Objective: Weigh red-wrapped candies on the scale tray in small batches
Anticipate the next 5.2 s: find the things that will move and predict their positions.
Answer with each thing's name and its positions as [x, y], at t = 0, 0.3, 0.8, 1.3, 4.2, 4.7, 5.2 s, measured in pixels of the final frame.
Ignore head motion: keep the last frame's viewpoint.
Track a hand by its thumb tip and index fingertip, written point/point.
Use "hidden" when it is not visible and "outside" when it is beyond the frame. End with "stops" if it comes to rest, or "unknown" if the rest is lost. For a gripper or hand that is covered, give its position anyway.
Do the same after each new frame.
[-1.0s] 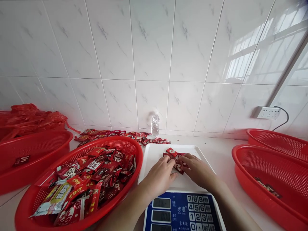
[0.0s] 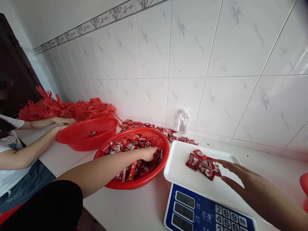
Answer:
red and white candy packet: hidden [155, 146] [156, 145] [184, 141] [203, 157] stops
left hand: [156, 163]/[159, 155] [156, 153]/[158, 151] [156, 150]/[159, 147] [185, 146]/[187, 139] [157, 153]/[159, 151] [159, 149]/[159, 146] [166, 129]/[165, 126]

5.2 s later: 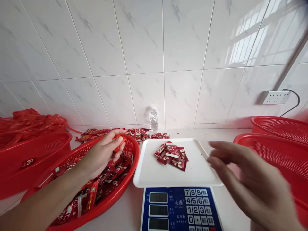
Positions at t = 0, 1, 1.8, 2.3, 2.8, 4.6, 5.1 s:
bunch of dark red wrapped candies: [172, 155] [167, 157] [169, 163] [171, 170] [170, 161] [160, 133] [90, 157]
orange-red candy with gold lettering: [118, 142] [133, 148] [113, 154] [106, 159] [121, 163] [225, 163] [222, 167]
left hand: [124, 139]/[126, 134] [130, 141]/[135, 132] [112, 147]/[118, 140] [105, 151]/[111, 143] [119, 154]/[127, 146] [168, 130]/[166, 129] unknown
right hand: [207, 164]/[202, 149] [175, 161]/[170, 153] [159, 152]/[160, 143] [163, 170]/[161, 160] [166, 160]/[166, 152] [229, 156]/[222, 152] unknown

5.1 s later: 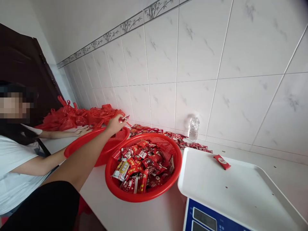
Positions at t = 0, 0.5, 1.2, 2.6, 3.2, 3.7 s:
bunch of dark red wrapped candies: [158, 142] [112, 144] stops
small red candy with white oval label: [222, 162] [222, 162] [199, 142] [227, 163] stops

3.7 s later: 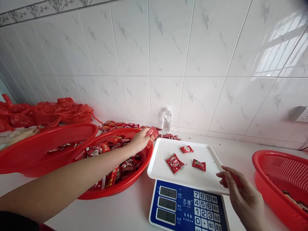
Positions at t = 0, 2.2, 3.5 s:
orange-red candy with gold lettering: [233, 179] hidden [222, 168]
square red candy packet with white print: [175, 163] [175, 163] [182, 168]
square red candy packet with gold print: [152, 135] [175, 162] [187, 159]
left hand: [150, 139]/[154, 132] [138, 161]/[139, 158] [194, 166]/[192, 156]

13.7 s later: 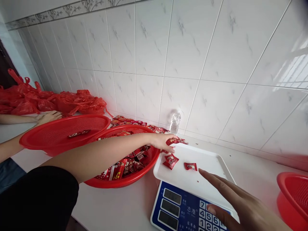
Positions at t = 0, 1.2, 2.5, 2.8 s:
small red candy with white lettering: [191, 166] [203, 176] [188, 175] [188, 175]
handful of red candy packets: [172, 141] [199, 165] [192, 162] [192, 162]
left hand: [173, 154]/[179, 140] [207, 176]/[204, 164] unknown
right hand: [211, 202]/[202, 170] [211, 173]/[203, 167] [229, 195]/[290, 193] unknown

